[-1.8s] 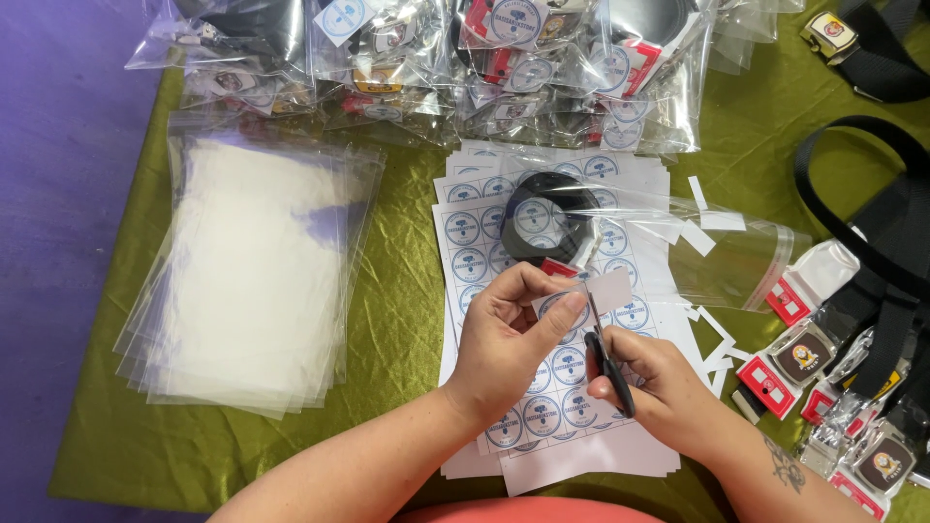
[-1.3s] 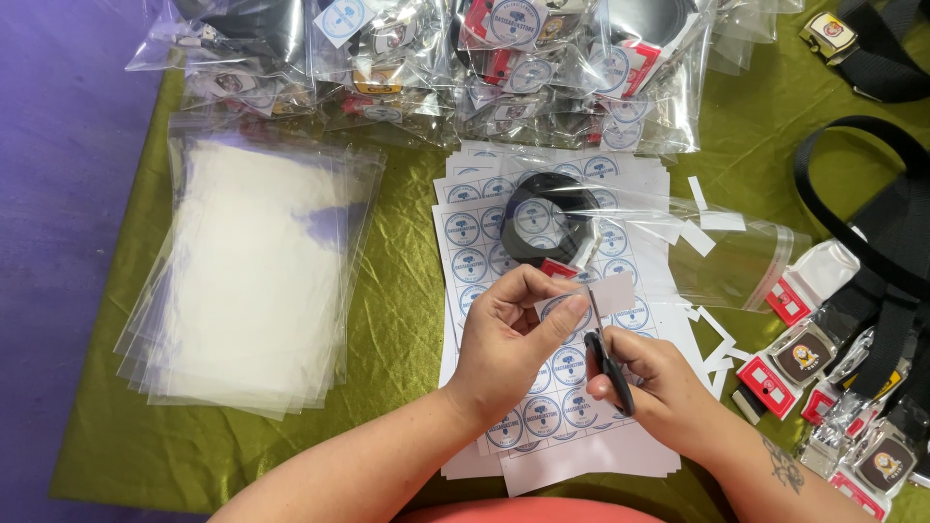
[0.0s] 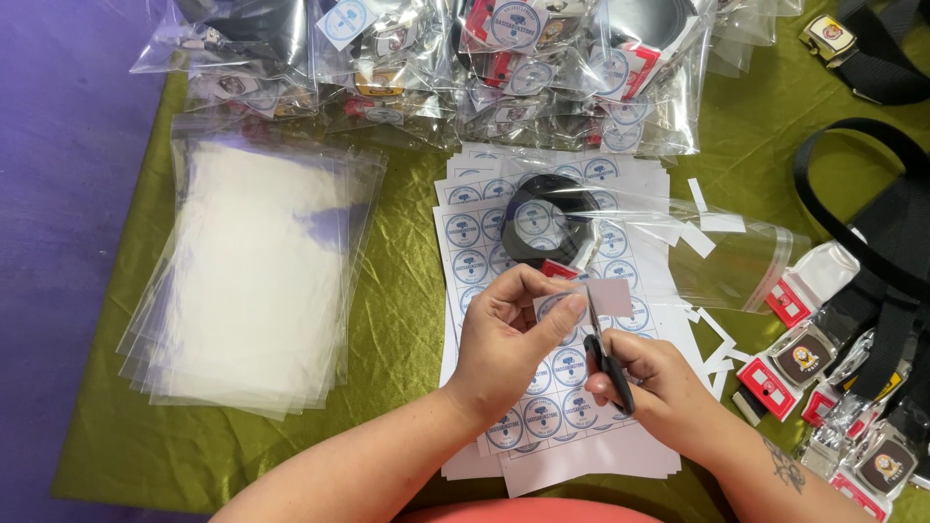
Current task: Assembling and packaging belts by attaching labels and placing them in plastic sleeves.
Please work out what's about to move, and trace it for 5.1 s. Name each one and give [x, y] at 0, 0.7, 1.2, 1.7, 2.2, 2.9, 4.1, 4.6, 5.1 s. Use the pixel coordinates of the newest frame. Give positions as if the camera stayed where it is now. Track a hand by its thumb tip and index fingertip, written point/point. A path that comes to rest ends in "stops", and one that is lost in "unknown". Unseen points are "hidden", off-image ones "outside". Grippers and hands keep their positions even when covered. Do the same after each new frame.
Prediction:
black-handled scissors: [604, 356] [579, 357] stops
small paper label with blue logo: [558, 307] [570, 324] [594, 326] [759, 304] [742, 255] [695, 232] [573, 285] [555, 284] [543, 282]
blank paper offcut: [610, 298] [616, 325] [727, 386] [727, 386] [727, 386] hidden hidden hidden hidden
left hand: [574, 313]/[563, 304] [599, 335]/[589, 328] [619, 354]/[615, 335] [619, 350]/[617, 292] [529, 298]/[512, 233] [555, 300]/[529, 197] [553, 312]/[555, 213] stops
right hand: [588, 385]/[593, 380] [638, 378]/[635, 321] [781, 365]/[792, 351] [794, 336]/[828, 327] [784, 280]/[786, 262] [743, 250]/[729, 226] [607, 294]/[594, 284] [590, 304]/[585, 281] [576, 302]/[560, 247]

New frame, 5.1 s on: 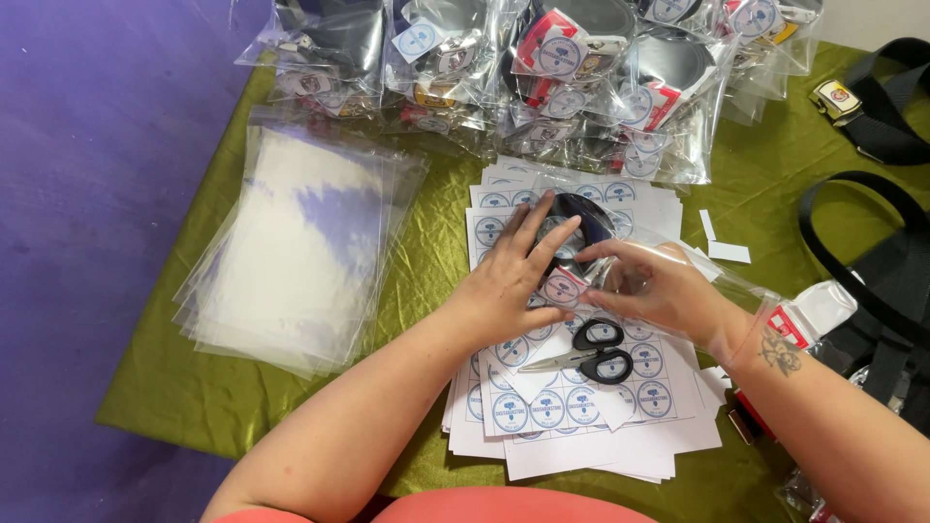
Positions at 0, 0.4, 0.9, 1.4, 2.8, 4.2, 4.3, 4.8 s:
small paper label with blue logo: [562, 289] [569, 286] [569, 286] [569, 286] [633, 351] stops
coiled black belt in clear plastic sleeve: [574, 237] [573, 236] [574, 244] [587, 255] [591, 356] [596, 338] stops
left hand: [568, 313]/[578, 216] [571, 311]/[578, 216] [586, 311]/[566, 222] [606, 215]/[598, 199] [512, 336]/[510, 329] [546, 276]/[551, 258] stops
right hand: [592, 302]/[581, 253] [595, 296]/[584, 249] [807, 297]/[800, 285] [626, 334]/[610, 323] [655, 304]/[649, 322] [677, 309]/[675, 287] [678, 311]/[675, 290] [674, 314]/[672, 294]

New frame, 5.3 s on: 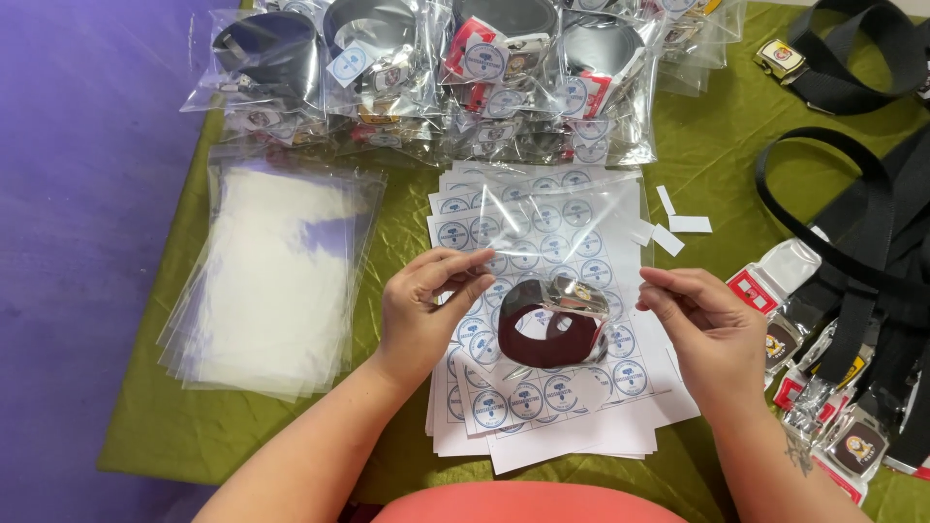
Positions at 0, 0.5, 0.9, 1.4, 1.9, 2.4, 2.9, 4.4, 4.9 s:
small paper label with blue logo: hidden hidden hidden [585, 313] [565, 347] hidden hidden hidden hidden
coiled black belt in clear plastic sleeve: [552, 318] [557, 322] [562, 354] [540, 281] [539, 298] [557, 281] [557, 290] [563, 280] [559, 286]
left hand: [489, 286]/[491, 254] [492, 291]/[491, 284] [483, 276]/[490, 252] [507, 287]/[512, 263] [506, 294]/[509, 268] [519, 306]/[517, 266] [511, 316]/[513, 262] [511, 314]/[511, 263] [507, 307]/[511, 267]
right hand: [649, 300]/[647, 276] [649, 300]/[651, 291] [661, 295]/[658, 289] [647, 285]/[647, 280] [592, 328]/[584, 286] [594, 321]/[592, 278] [590, 325]/[584, 287] [603, 313]/[593, 280] [605, 309]/[601, 298]

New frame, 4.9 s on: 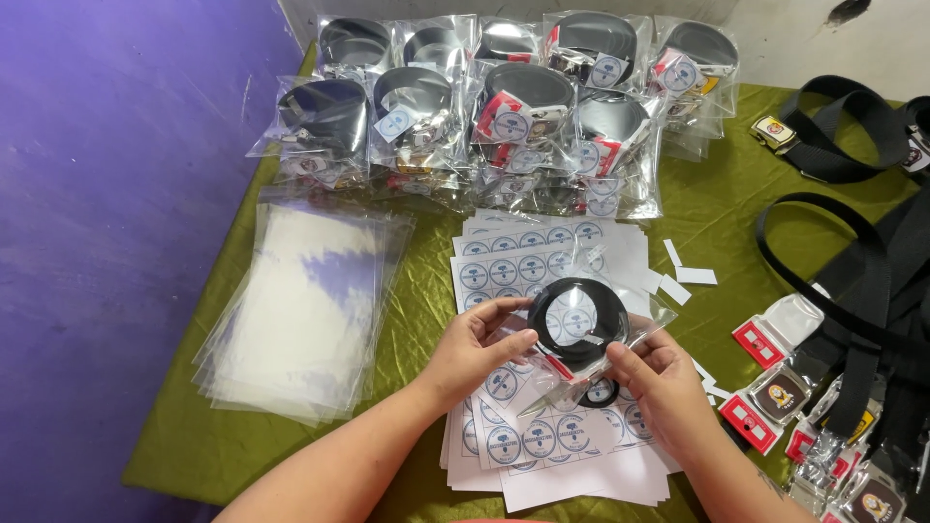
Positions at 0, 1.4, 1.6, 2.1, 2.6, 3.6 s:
small paper label with blue logo: hidden [722, 207] [720, 210] [724, 194] [680, 187] [686, 182]
coiled black belt in clear plastic sleeve: [577, 324] [751, 189] [743, 191] [756, 182] [717, 183] [722, 190]
left hand: [529, 339]/[532, 304] [540, 343]/[537, 304] [541, 344]/[540, 304] [544, 347]/[542, 307] [548, 347]/[546, 312] [546, 354]/[550, 316]
right hand: [619, 348]/[615, 339] [789, 197]/[778, 201] [781, 196]/[769, 198] [790, 190]/[782, 196] [731, 190]/[740, 204] [734, 248]/[741, 229]

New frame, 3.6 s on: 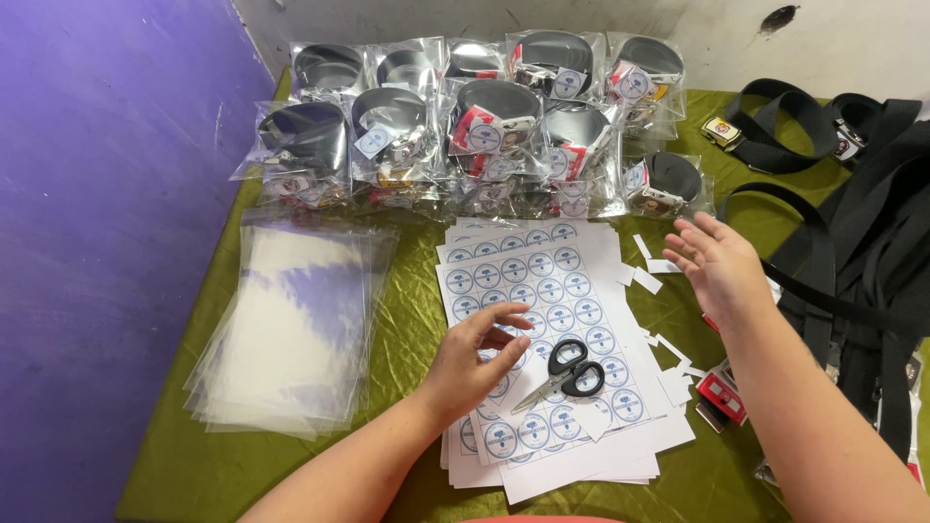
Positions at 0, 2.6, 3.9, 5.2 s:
black belt with crest buckle: [806, 292] [594, 199] [563, 286] [615, 338]
left hand: [527, 347]/[528, 311] [669, 308]/[668, 297] [569, 287]/[590, 216] [549, 419]/[567, 331]

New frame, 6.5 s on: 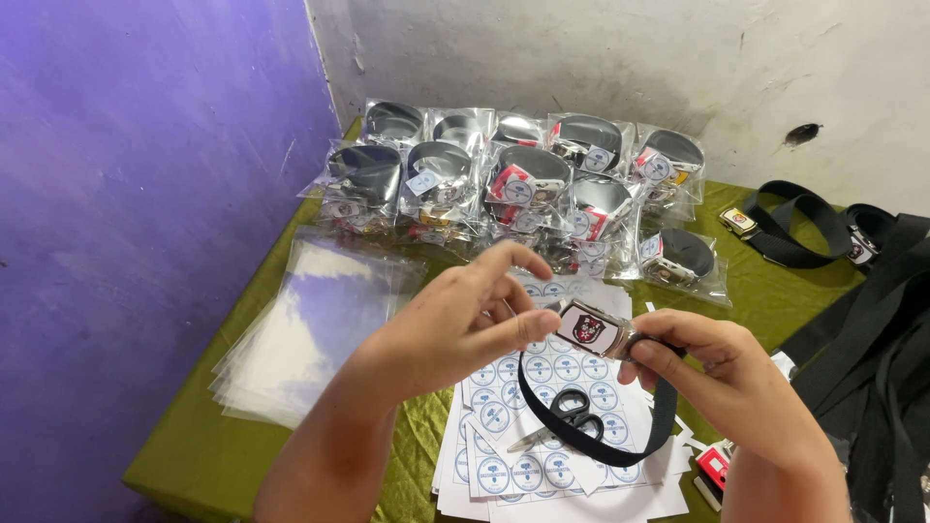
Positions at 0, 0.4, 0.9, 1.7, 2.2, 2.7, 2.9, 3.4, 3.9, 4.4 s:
black belt with crest buckle: [604, 363] [605, 364] [604, 362] [611, 357] [614, 355] [609, 356] [606, 364] [605, 363] [609, 369] [624, 367]
left hand: [553, 322]/[545, 281] [548, 339]/[540, 336] [544, 340]/[547, 323] [537, 325]/[523, 319] [535, 314]/[522, 312] [559, 345]/[563, 298] [560, 348]/[559, 313] [554, 332]/[541, 323] [576, 379]/[602, 331] [550, 368]/[570, 316]
right hand: [641, 353]/[619, 347] [646, 349]/[625, 342] [642, 369]/[633, 327] [642, 353]/[674, 314] [633, 358]/[686, 313] [648, 356]/[656, 333] [640, 362]/[644, 339] [634, 360]/[630, 346] [632, 370]/[625, 354] [677, 363]/[666, 361]

